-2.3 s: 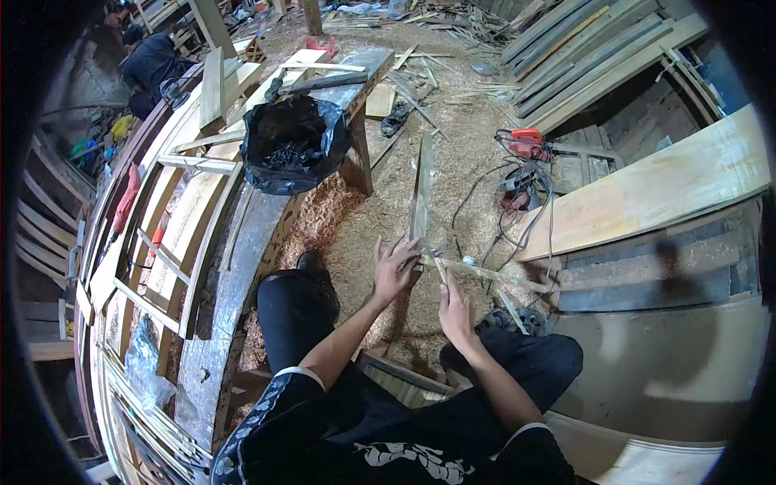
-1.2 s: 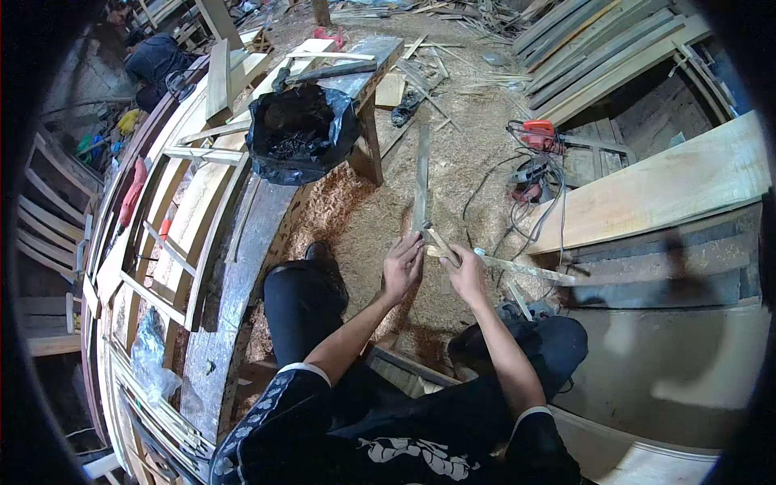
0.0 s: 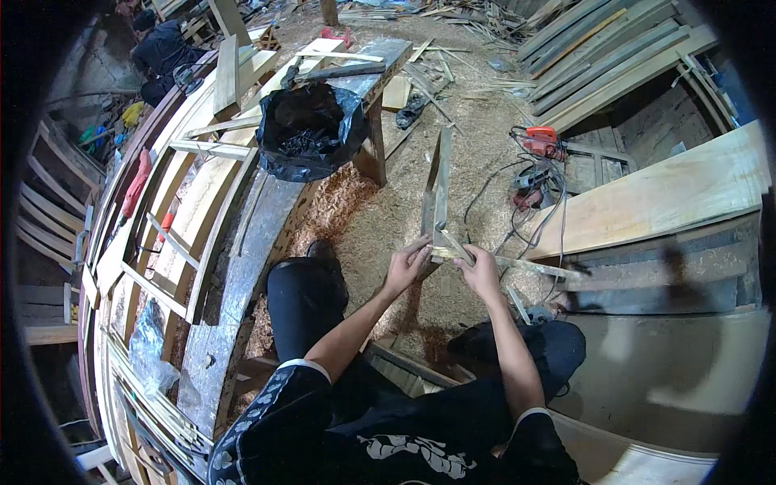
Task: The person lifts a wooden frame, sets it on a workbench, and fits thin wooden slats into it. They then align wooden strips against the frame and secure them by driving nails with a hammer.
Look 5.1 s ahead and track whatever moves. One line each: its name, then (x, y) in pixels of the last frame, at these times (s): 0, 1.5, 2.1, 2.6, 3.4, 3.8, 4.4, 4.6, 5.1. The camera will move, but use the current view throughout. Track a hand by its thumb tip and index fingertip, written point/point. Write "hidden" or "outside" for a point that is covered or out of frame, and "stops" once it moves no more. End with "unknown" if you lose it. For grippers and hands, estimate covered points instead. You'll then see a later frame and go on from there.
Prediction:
wooden-handled hammer: (456, 245) (452, 247) (454, 249) (458, 265) (453, 264) (452, 264) (450, 266) (451, 261) (455, 261)
right hand: (456, 259)/(462, 246) (458, 260)/(462, 249) (460, 262)/(463, 251) (454, 276)/(462, 270) (459, 278)/(461, 266) stops

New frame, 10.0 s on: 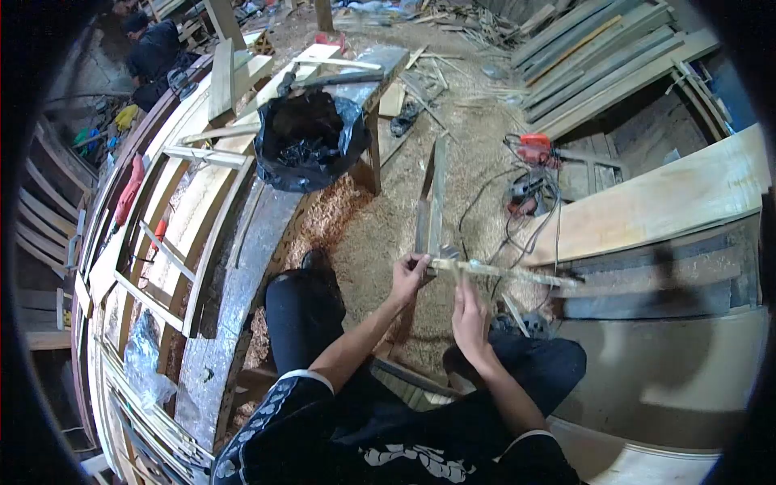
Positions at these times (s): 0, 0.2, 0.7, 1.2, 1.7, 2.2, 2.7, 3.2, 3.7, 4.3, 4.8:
wooden-handled hammer: (457, 268) (451, 274) (448, 274) (448, 276) (445, 274) (448, 276) (445, 275) (457, 272) (462, 271) (443, 273) (442, 275)

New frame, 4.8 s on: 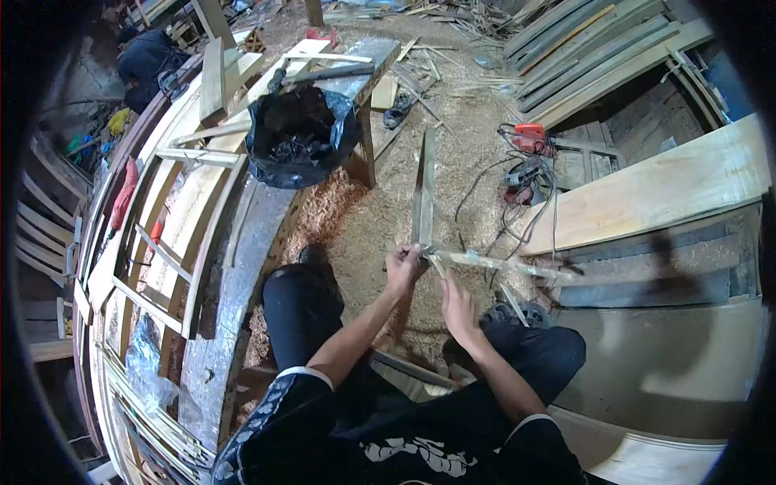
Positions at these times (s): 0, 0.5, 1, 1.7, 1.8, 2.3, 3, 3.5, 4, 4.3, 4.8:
wooden-handled hammer: (439, 267) (443, 266) (436, 270) (449, 254) (450, 252) (462, 249) (460, 244) (462, 246) (462, 276) (452, 277) (449, 277)
thin pale wooden strip: (501, 264) (498, 264) (501, 264) (498, 262) (499, 262) (505, 262) (504, 254) stops
left hand: (416, 242)/(419, 247) (419, 247)/(421, 251) (418, 248)/(421, 252) (411, 245)/(413, 247) (411, 246)/(413, 246) (430, 249)/(428, 238) (444, 258)/(427, 224) (443, 265)/(439, 212) (433, 239)/(442, 226) (436, 231)/(449, 216) (441, 230)/(450, 214)
right hand: (448, 286)/(452, 268) (449, 282)/(452, 264) (445, 290)/(449, 268) (444, 266)/(461, 249) (445, 262)/(459, 249) (458, 260)/(466, 251) (457, 255)/(465, 244) (459, 255)/(466, 243) (462, 286)/(469, 274) (456, 288)/(459, 277) (448, 288)/(453, 275)

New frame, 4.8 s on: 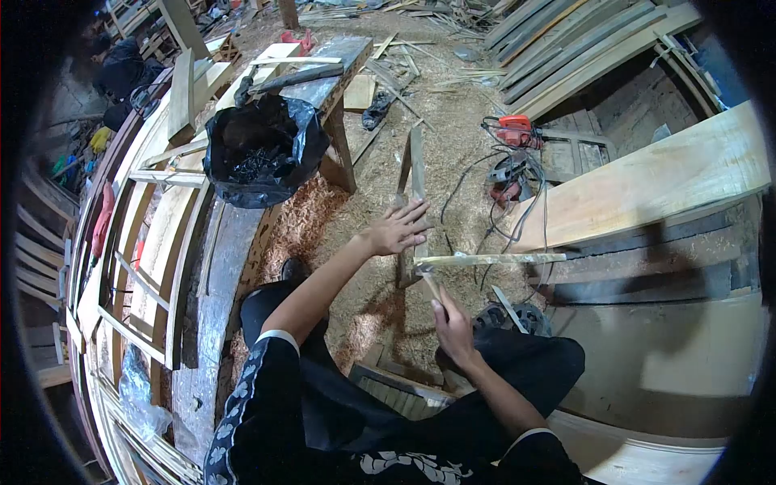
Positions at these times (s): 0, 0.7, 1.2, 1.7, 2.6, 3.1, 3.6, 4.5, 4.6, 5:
wooden-handled hammer: (434, 289) (441, 278) (456, 276) (453, 273) (454, 288) (459, 276) (446, 275) (461, 293) (429, 291) (457, 270)
left hand: (423, 238)/(432, 220) (425, 244)/(435, 220) (420, 232)/(433, 221) (424, 239)/(433, 223) (425, 239)/(434, 220) (425, 239)/(436, 220) (435, 223)/(432, 214) (429, 229)/(431, 214) stops
right hand: (433, 302)/(439, 286) (443, 293)/(449, 277) (448, 296)/(456, 277) (448, 296)/(456, 276) (449, 301)/(457, 279) (455, 295)/(461, 274) (448, 287)/(454, 267) (450, 301)/(456, 281) (435, 307)/(440, 290) (455, 288)/(463, 271)

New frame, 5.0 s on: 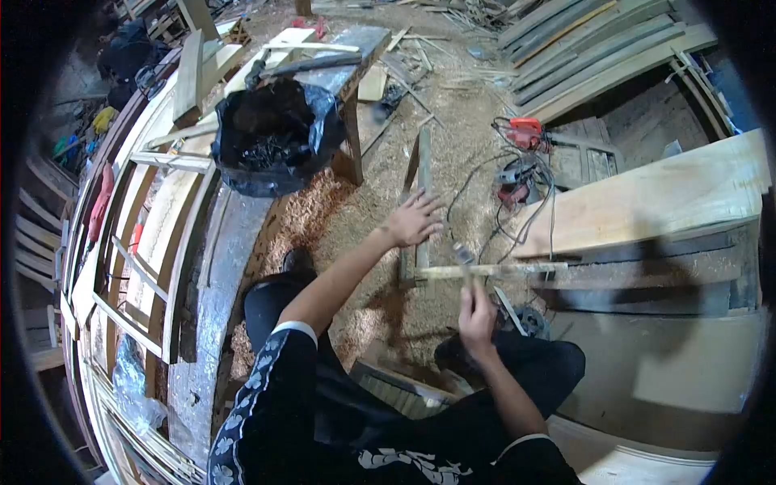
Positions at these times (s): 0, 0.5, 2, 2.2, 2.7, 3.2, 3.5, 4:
wooden-handled hammer: (468, 272) (446, 251) (429, 251) (429, 254) (432, 260) (432, 264) (432, 264) (441, 257)
thin pale wooden strip: (492, 269) (490, 268) (495, 270) (493, 271) (491, 274) (490, 283) (490, 287) (498, 284)
left hand: (442, 229)/(441, 219) (411, 247)/(407, 214) (405, 263)/(413, 261) (393, 254)/(416, 256) (392, 254)/(418, 257) (392, 257)/(418, 259) (391, 259)/(417, 260) (410, 259)/(423, 261)
right hand: (466, 290)/(474, 273) (426, 275)/(448, 261) (417, 274)/(439, 261) (421, 278)/(440, 263) (417, 288)/(439, 270) (420, 290)/(440, 276) (419, 290)/(439, 275) (425, 275)/(442, 266)

